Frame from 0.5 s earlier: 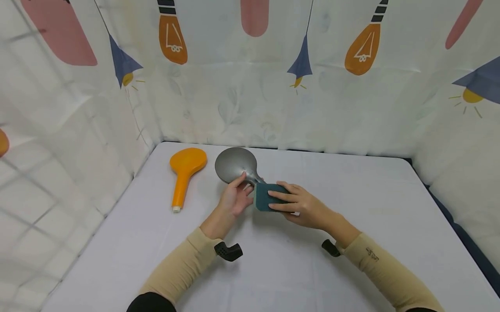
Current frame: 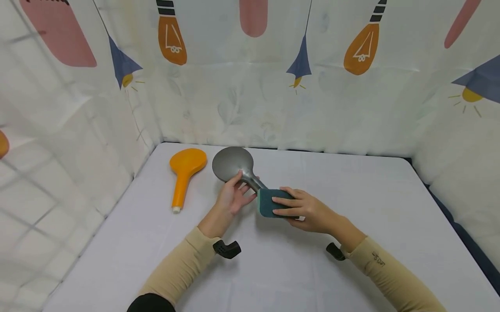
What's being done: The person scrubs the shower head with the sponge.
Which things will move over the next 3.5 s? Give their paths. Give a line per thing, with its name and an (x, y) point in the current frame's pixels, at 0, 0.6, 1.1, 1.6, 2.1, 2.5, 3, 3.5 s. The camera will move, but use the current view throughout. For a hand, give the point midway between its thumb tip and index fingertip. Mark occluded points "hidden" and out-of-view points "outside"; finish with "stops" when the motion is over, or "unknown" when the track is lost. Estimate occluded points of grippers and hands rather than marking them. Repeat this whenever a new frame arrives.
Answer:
gray shower head: (242, 172) (238, 172) (236, 174) (233, 173) (230, 173) stops
teal sponge: (275, 204) (295, 183) (311, 172) (336, 168) (354, 168) (370, 170) (380, 174) (383, 178)
left hand: (235, 171) (233, 173) (228, 174) (225, 171) (219, 174) stops
right hand: (273, 217) (289, 196) (304, 182) (329, 173) (347, 172) (362, 172) (374, 175) (374, 181)

